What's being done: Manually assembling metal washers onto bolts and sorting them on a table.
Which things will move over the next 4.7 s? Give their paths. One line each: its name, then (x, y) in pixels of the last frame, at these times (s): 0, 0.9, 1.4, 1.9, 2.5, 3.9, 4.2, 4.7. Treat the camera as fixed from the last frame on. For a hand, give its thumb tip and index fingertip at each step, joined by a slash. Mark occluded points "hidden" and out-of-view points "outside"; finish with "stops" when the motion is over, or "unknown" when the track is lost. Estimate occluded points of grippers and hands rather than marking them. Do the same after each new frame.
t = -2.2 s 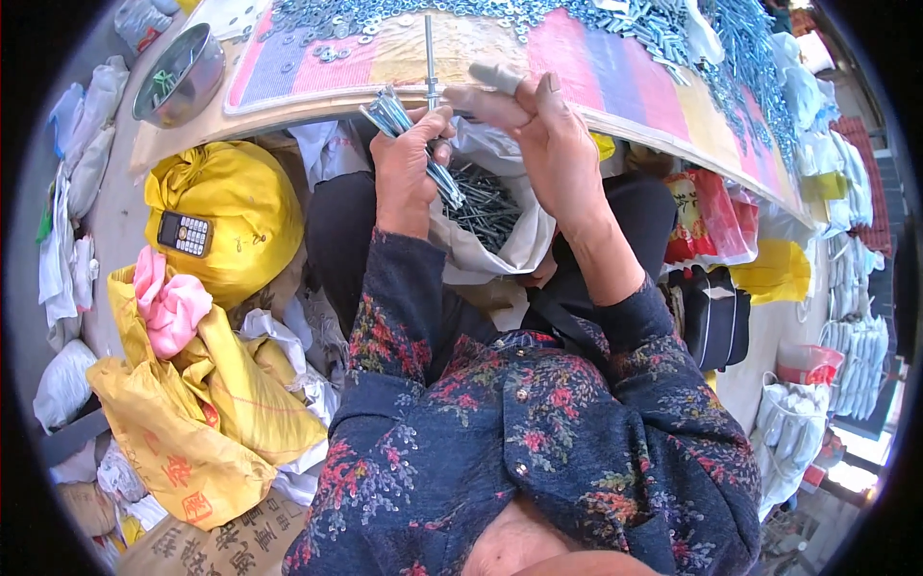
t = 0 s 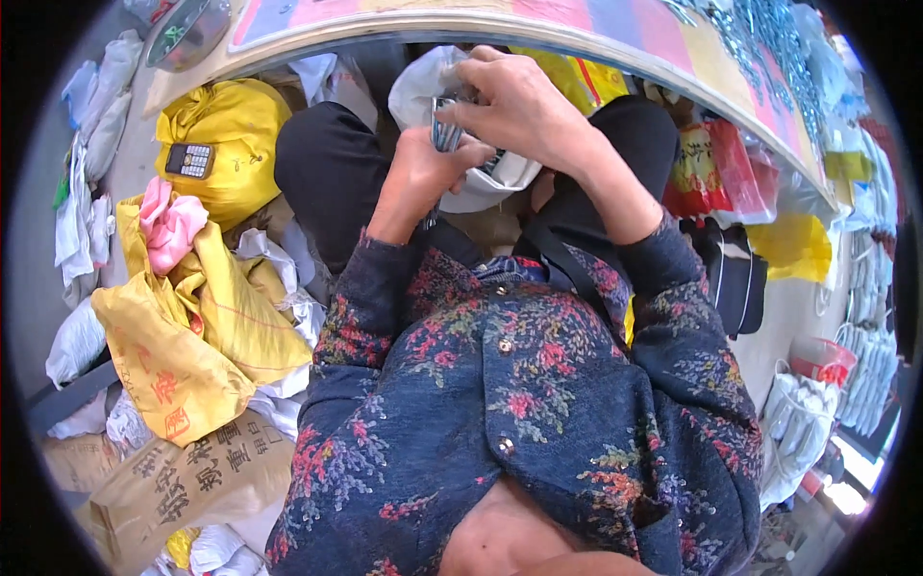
bundle of long metal bolts: (443, 137) (516, 213) (526, 189) (455, 56) (331, 62) (474, 68) (471, 63) (467, 62)
short metal sleeve: hidden hidden hidden hidden hidden hidden (662, 10) outside
left hand: (485, 150)/(477, 152) (534, 231)/(538, 221) (533, 243)/(541, 235) (429, 6)/outside (313, 29)/(330, 26) (499, 55)/(504, 71) stops
right hand: (452, 111)/(461, 83) (521, 177)/(521, 175) (554, 110)/(546, 107) (502, 40)/(506, 21) outside (685, 15)/(690, 18) (661, 2)/(666, 7) outside

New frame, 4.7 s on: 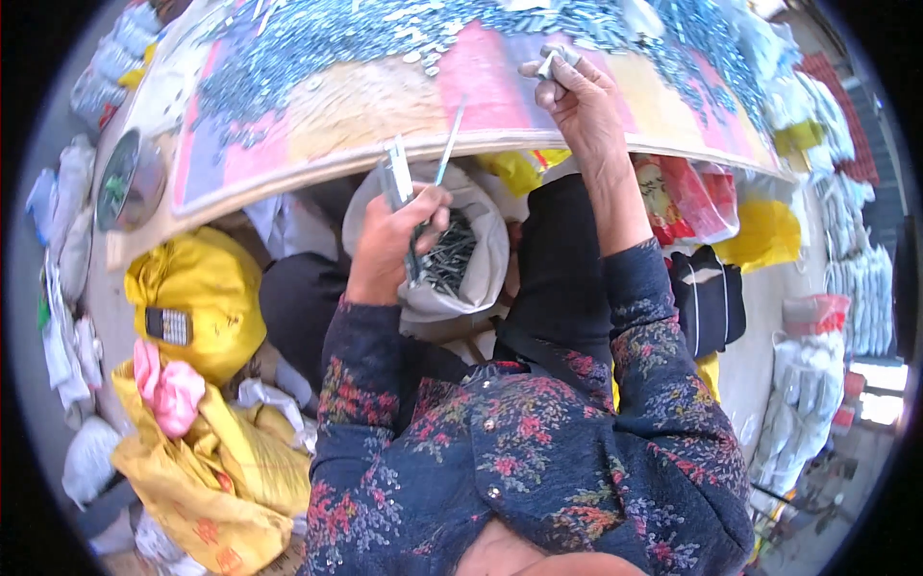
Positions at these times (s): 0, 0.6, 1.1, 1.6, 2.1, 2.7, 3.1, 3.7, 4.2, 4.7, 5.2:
bundle of long metal bolts: (402, 204) (355, 220) (324, 246) (326, 245) (314, 236) (329, 227) (327, 229) (298, 239) (304, 225) (341, 219) (362, 208)
long metal bolt: (448, 148) (383, 164) (332, 168) (312, 170) (300, 158) (333, 156) (328, 157) (284, 167) (293, 148) (355, 146) (383, 151)
short metal sleeve: (548, 63) (386, 106) (335, 215) (344, 237) (333, 225) (358, 227) hidden hidden hidden hidden hidden
left hand: (434, 193)/(443, 201) (383, 196)/(392, 203) (305, 199)/(337, 198) (324, 210)/(349, 206) (316, 201)/(331, 182) (343, 192)/(353, 183) (333, 193)/(343, 185) (301, 196)/(312, 187) (316, 184)/(326, 176) (367, 192)/(373, 185) (388, 185)/(387, 183)
right hand: (565, 57)/(549, 50) (396, 94)/(389, 95) (323, 192)/(314, 186) (314, 185)/(315, 196) (311, 71)/(318, 65) (321, 92)/(327, 107) (314, 119)/(314, 119) (324, 95)/(317, 86) (356, 67)/(359, 58) (351, 90)/(355, 106) (384, 124)/(384, 125)

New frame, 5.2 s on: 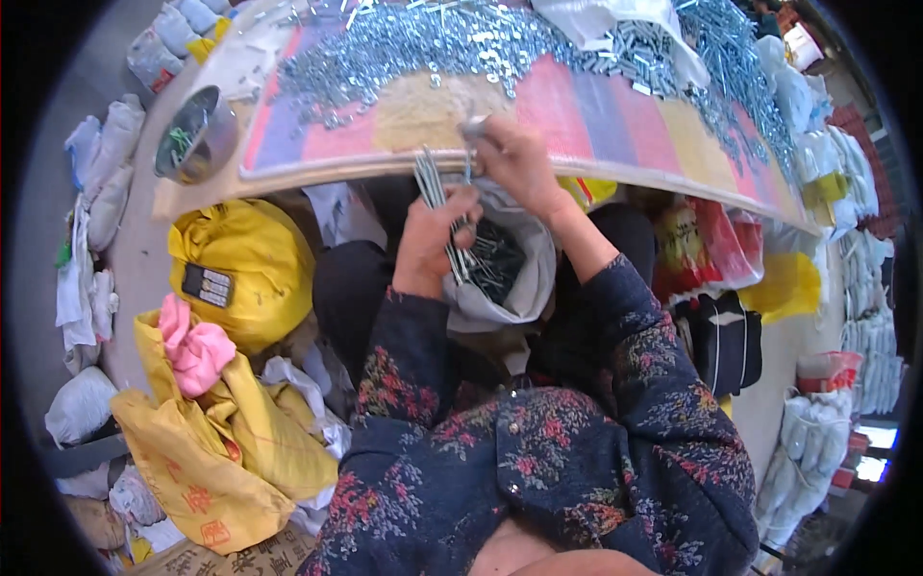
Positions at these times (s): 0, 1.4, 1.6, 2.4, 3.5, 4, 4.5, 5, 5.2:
bundle of long metal bolts: (441, 213) (420, 217) (421, 216) (416, 215) (449, 236) (481, 228) (475, 230) (487, 230) (451, 218)
long metal bolt: (469, 166) (447, 149) (451, 150) (438, 144) hidden hidden hidden hidden hidden
long metal bolt: hidden hidden hidden hidden hidden (486, 186) (519, 179) (519, 173) (488, 153)
left hand: (469, 196)/(467, 195) (454, 195)/(451, 196) (455, 196)/(452, 193) (446, 188)/(448, 188) (482, 223)/(485, 227) (498, 205)/(512, 212) (499, 208)/(507, 221) (500, 216)/(508, 218) (479, 203)/(485, 210)
right hand: (475, 141)/(474, 142) (464, 154)/(455, 164) (481, 132)/(442, 148) (498, 141)/(455, 152) (461, 196)/(457, 206) (499, 176)/(500, 179) (606, 79)/(612, 79) (604, 88)/(607, 83) (575, 84)/(563, 75)

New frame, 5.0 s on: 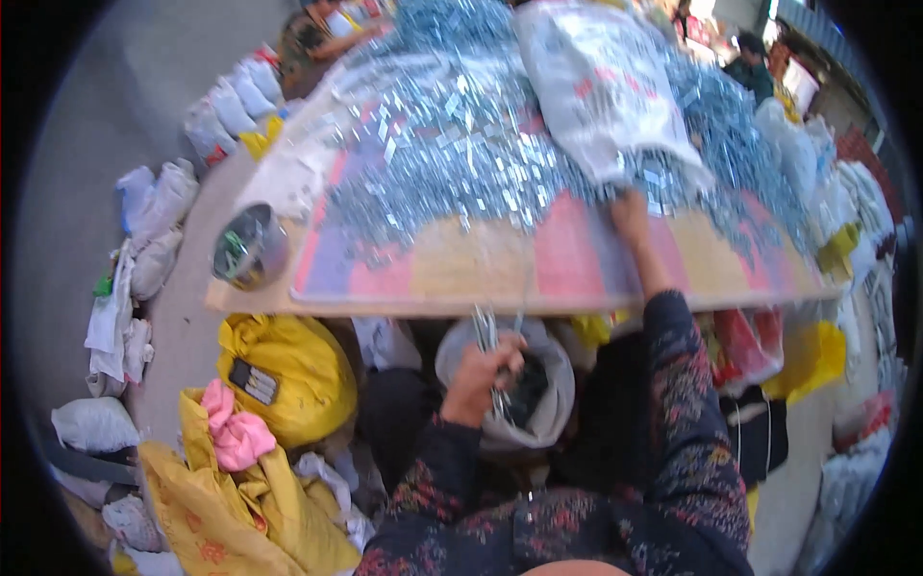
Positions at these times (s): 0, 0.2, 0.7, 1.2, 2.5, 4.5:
bundle of long metal bolts: (493, 360) (461, 350) (461, 362) (450, 365) (410, 360) (448, 350)
long metal bolt: (521, 305) (491, 290) (493, 306) (488, 315) (413, 297) (470, 289)
short metal sleeve: hidden (559, 210) (535, 257) (526, 257) (428, 352) hidden
left hand: (505, 347)/(512, 347) (485, 336)/(491, 342) (489, 342)/(493, 349) (478, 350)/(481, 358) (421, 327)/(431, 325) (471, 333)/(477, 328)
right hand: (600, 200)/(602, 193) (569, 208)/(558, 200) (532, 247)/(533, 245) (534, 243)/(528, 253) (411, 237)/(420, 236) (477, 253)/(472, 245)

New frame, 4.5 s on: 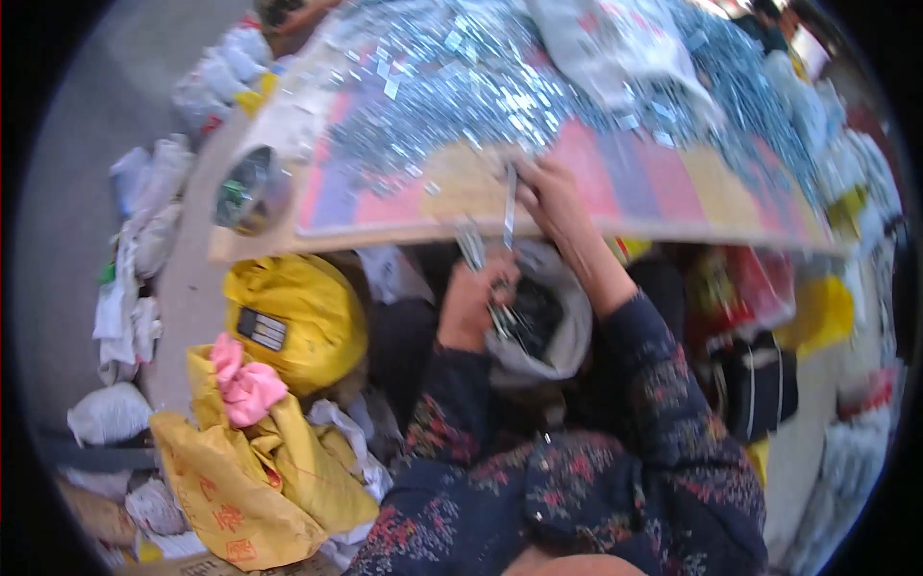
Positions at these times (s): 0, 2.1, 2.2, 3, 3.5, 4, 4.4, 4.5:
bundle of long metal bolts: (485, 274) (481, 283) (483, 281) (480, 270) (449, 276) (467, 270) (446, 274) (439, 272)
long metal bolt: (509, 213) (506, 222) (509, 223) (497, 197) (477, 226) (481, 202) (449, 220) (437, 207)
left hand: (508, 256)/(514, 253) (508, 260)/(509, 260) (508, 260)/(509, 262) (505, 247)/(502, 246) (469, 240)/(467, 232) (495, 248)/(495, 246) (466, 244)/(470, 244) (457, 245)/(461, 244)
right hand: (516, 178)/(511, 170) (540, 162)/(539, 180) (535, 167)/(534, 185) (512, 196)/(502, 206) (513, 224)/(488, 233) (540, 182)/(496, 195) (495, 239)/(475, 231) (488, 240)/(465, 233)

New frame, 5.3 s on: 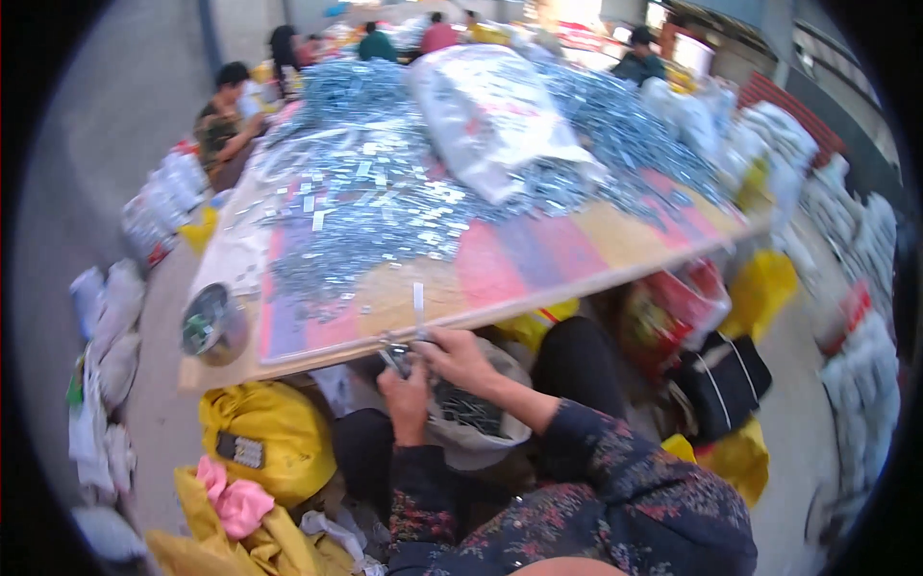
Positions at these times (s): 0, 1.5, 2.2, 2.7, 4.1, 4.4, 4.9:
bundle of long metal bolts: (404, 369) (449, 373) (440, 373) (432, 378) (385, 387) (405, 377) (388, 381)
long metal bolt: hidden (469, 317) (456, 316) (448, 318) (375, 329) (406, 322) (378, 327)
short metal sleeve: hidden hidden (639, 184) (474, 275) (400, 373) (421, 374) hidden
left hand: (421, 353)/(425, 359) (466, 352)/(474, 357) (458, 349)/(468, 350) (450, 351)/(458, 355) (389, 350)/(396, 345) (417, 349)/(423, 345) (390, 347)/(397, 342)
right hand: (419, 344)/(420, 345) (479, 279)/(478, 291) (637, 186)/(628, 185) (481, 263)/(468, 265) (368, 294)/(374, 284) (402, 280)/(400, 291) (399, 326)/(389, 316)

